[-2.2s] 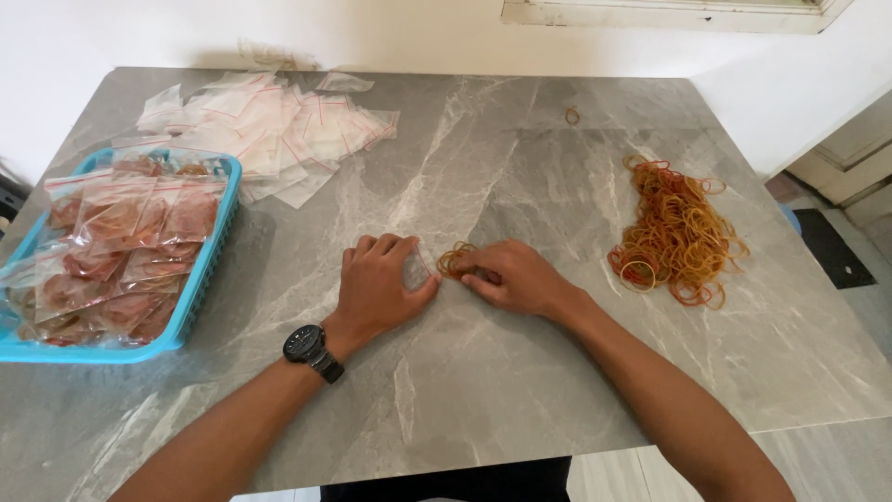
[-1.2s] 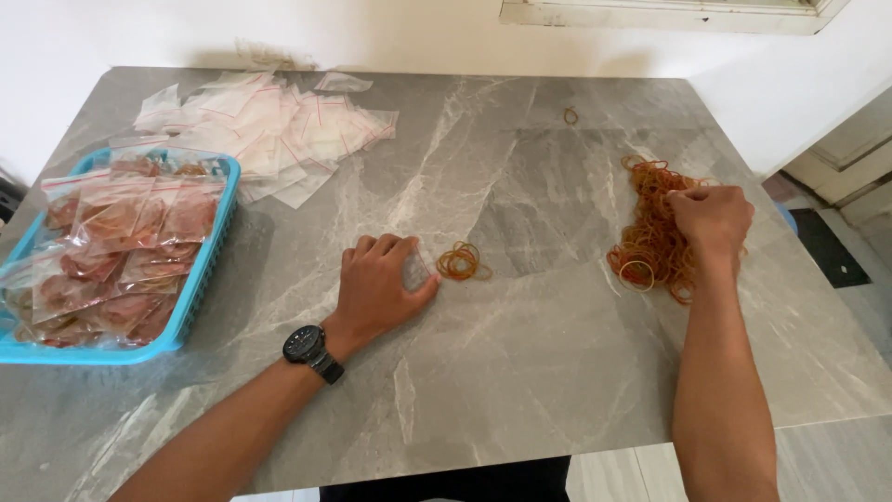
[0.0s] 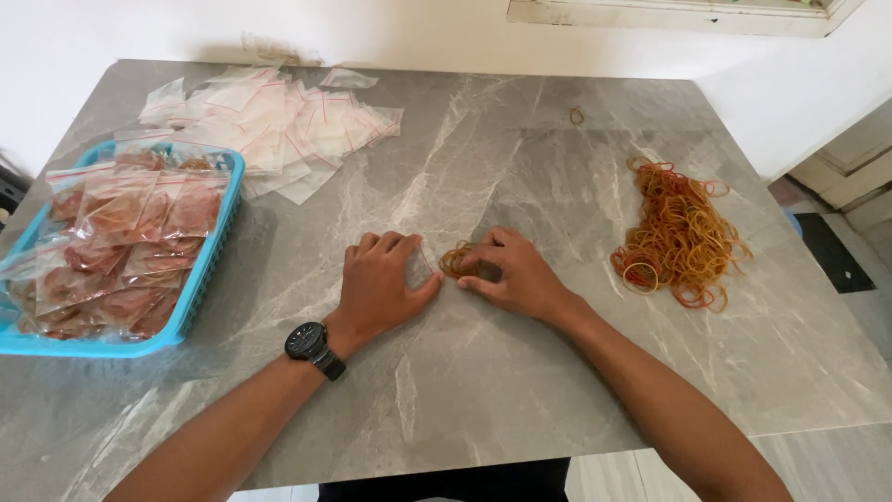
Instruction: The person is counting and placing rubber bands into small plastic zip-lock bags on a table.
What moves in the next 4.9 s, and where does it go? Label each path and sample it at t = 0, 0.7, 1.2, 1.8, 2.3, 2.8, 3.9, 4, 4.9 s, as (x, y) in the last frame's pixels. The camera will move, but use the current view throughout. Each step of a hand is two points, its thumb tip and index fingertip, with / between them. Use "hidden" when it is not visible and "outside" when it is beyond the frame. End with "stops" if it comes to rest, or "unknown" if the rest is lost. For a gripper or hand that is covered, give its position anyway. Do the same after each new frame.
small clear zip-lock bag: (418, 266) (419, 267) (419, 266) (419, 266) (420, 266) (420, 266) (435, 273) (436, 273) (440, 285)
left hand: (440, 274)/(418, 241) (441, 274)/(419, 241) (442, 275)/(421, 240) (441, 276)/(421, 240) (441, 277)/(421, 242) (443, 273)/(420, 239) (459, 294)/(444, 251) (461, 295)/(445, 254) (459, 306)/(456, 261)
right hand: (460, 281)/(461, 267) (496, 246)/(493, 234) (667, 209)/(674, 221) (677, 189)/(683, 205) (698, 179)/(698, 190) (476, 260)/(481, 249) (464, 268)/(467, 271) (456, 275)/(460, 278) (458, 309)/(438, 297)

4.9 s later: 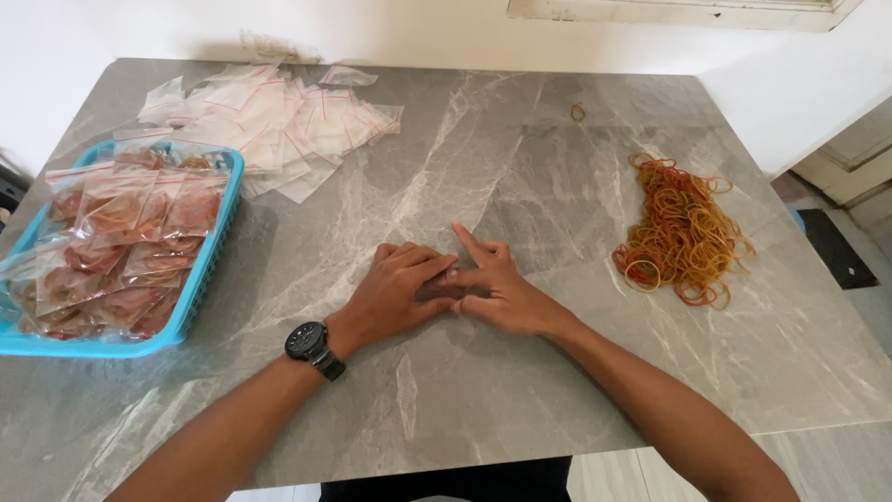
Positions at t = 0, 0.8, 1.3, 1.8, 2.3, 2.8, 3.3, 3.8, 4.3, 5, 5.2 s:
small clear zip-lock bag: (440, 284) (442, 290) (441, 291) (446, 294) (439, 285) (441, 289) (441, 288) (449, 284) (449, 283) (468, 261) (466, 262)
small bunch of rubber bands: hidden (442, 290) (441, 291) (446, 295) (438, 285) (440, 290) (440, 291) (444, 291) (449, 292) (467, 265) (465, 271)
left hand: (460, 305)/(457, 260) (459, 301)/(462, 267) (461, 304)/(460, 267) (459, 309)/(465, 268) (462, 300)/(458, 262) (464, 306)/(462, 267) (462, 298)/(451, 260) (465, 303)/(457, 266) (442, 267)/(438, 236) (457, 290)/(454, 281) (448, 296)/(444, 290)
right hand: (458, 309)/(438, 296) (468, 321)/(446, 307) (463, 326)/(439, 307) (438, 330)/(445, 321) (457, 320)/(440, 302) (442, 339)/(430, 312) (442, 336)/(441, 306) (439, 343)/(432, 316) (465, 266)/(462, 256) (491, 239)/(493, 223) (490, 242)/(492, 225)

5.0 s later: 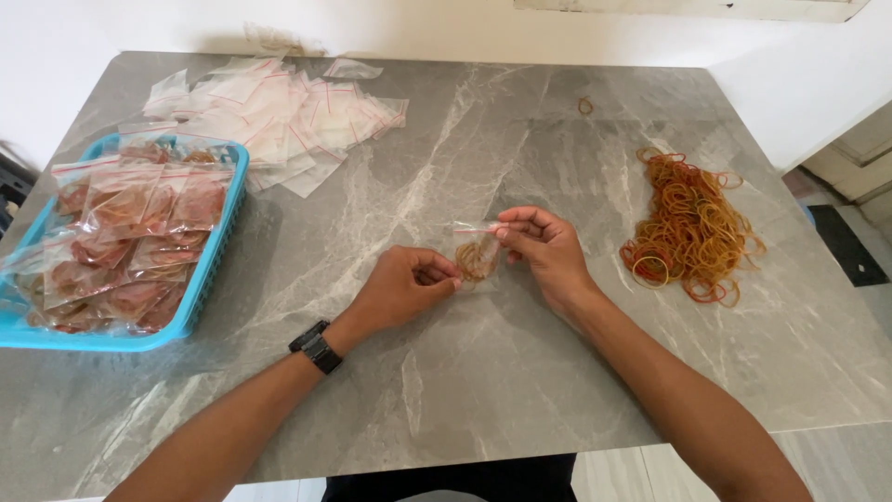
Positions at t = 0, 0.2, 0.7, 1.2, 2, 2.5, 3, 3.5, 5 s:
small clear zip-lock bag: (474, 257) (472, 258) (456, 271) (453, 279) (457, 281) (457, 276) (457, 266) (455, 257) (440, 261)
small bunch of rubber bands: (472, 261) (470, 266) (456, 274) (453, 283) (458, 286) (457, 280) (457, 273) (457, 264) (439, 265)
left hand: (463, 286)/(459, 276) (453, 292)/(449, 286) (474, 291)/(464, 284) (462, 262)/(461, 262) (456, 265)/(455, 255) (448, 258)/(448, 253) (436, 241)/(436, 239) (450, 254)/(442, 230) (426, 231)/(434, 231)
right hand: (497, 234)/(499, 217) (496, 237)/(498, 220) (483, 247)/(481, 228) (463, 297)/(461, 287) (476, 259)/(473, 257) (484, 258)/(483, 257) (466, 277)/(466, 275) (467, 281)/(470, 283) (477, 252)/(474, 251)

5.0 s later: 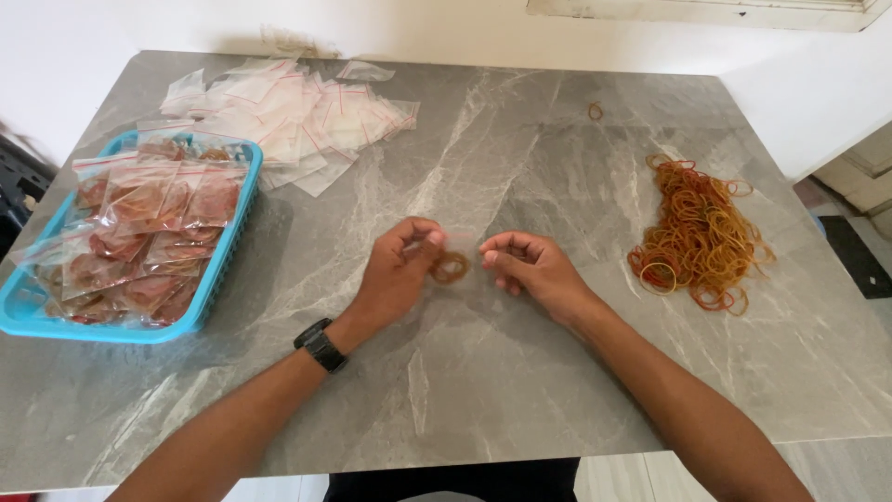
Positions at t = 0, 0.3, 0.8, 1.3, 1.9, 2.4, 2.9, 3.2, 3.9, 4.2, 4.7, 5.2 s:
small clear zip-lock bag: (450, 262) (281, 185) (236, 199) (186, 215) stops
small bunch of rubber bands: (449, 266) (284, 189) (236, 204) (186, 220) stops
small clear zip-lock bag: (321, 174) (321, 174) (321, 174) (321, 174) (400, 243) (455, 270) (465, 282) (463, 285) (461, 285) (469, 285) (462, 287) (457, 286)
left hand: (436, 233)/(444, 233) (255, 159)/(247, 126) (282, 208)/(223, 159) (286, 172)/(255, 136) (421, 261)/(405, 225) (458, 274)/(452, 249) (482, 303)/(473, 239) (484, 314)/(479, 258) (487, 306)/(464, 263) (486, 302)/(463, 266) (483, 304)/(470, 250) (484, 311)/(464, 261)
right hand: (485, 254)/(482, 254) (490, 257)/(485, 257) (485, 254)/(479, 268) (483, 256)/(479, 271) (488, 262)/(483, 271) (470, 287)/(466, 270) (474, 277)/(476, 279) (473, 280)/(477, 288) (469, 276)/(467, 265) (483, 263)/(471, 273) (470, 283)/(470, 293) (467, 293)/(460, 300)

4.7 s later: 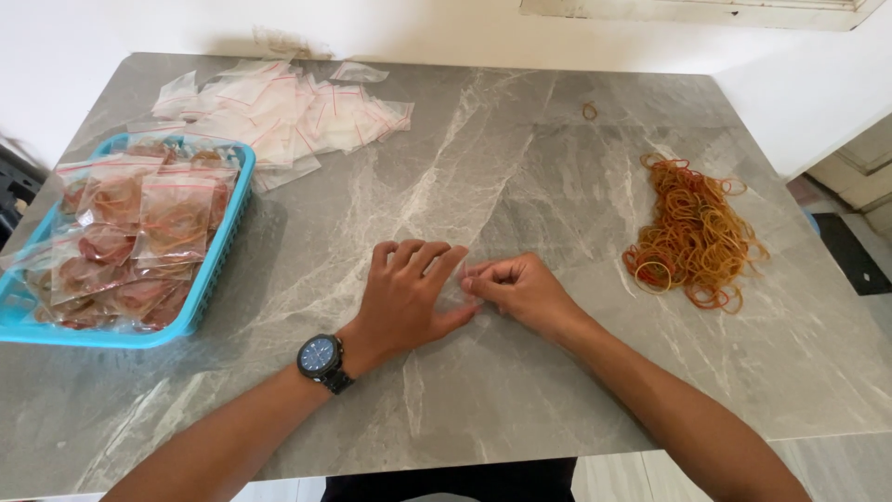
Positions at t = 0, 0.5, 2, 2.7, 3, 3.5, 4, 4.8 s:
small clear zip-lock bag: (456, 287) (450, 287) (437, 283) (405, 249) stops
left hand: (478, 305)/(464, 251) (479, 312)/(458, 261) (466, 310)/(455, 264) (434, 270)/(412, 228) (434, 269)/(415, 232) stops
right hand: (464, 283)/(464, 293) (461, 293)/(454, 301) (466, 305)/(449, 295) (662, 204)/(671, 224) (671, 190)/(677, 202) (666, 181)/(658, 185) (694, 183)/(688, 196) (650, 183)/(654, 186)

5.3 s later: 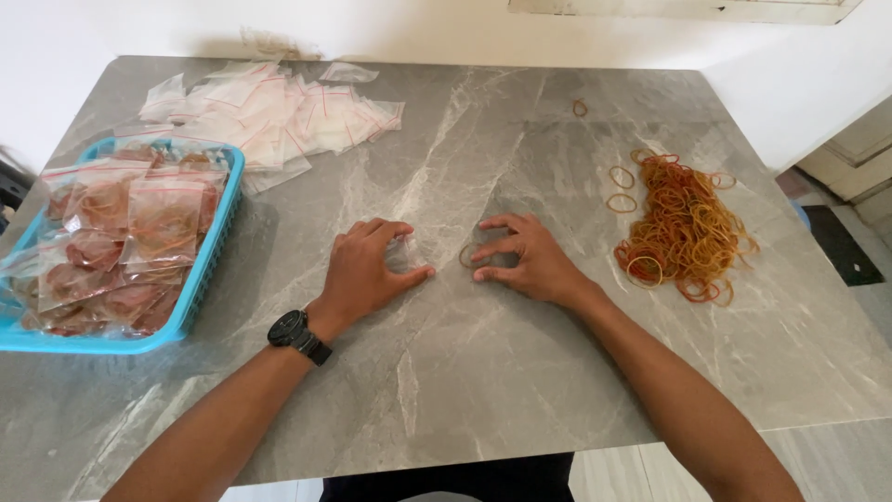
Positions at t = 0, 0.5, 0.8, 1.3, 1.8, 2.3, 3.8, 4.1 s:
tan rubber band: (622, 204) (619, 203) (569, 211) (473, 251) stops
orange-brown rubber band: (622, 177) (622, 177) (622, 177) (622, 177) (621, 174) (562, 206) (476, 251) (476, 251)
right hand: (473, 273)/(473, 259) (617, 205)/(618, 204) (551, 211)/(554, 210) (476, 272)/(476, 266) (611, 194)/(619, 178) (546, 208)/(552, 205) (659, 168)/(671, 203) (569, 191)/(582, 193)

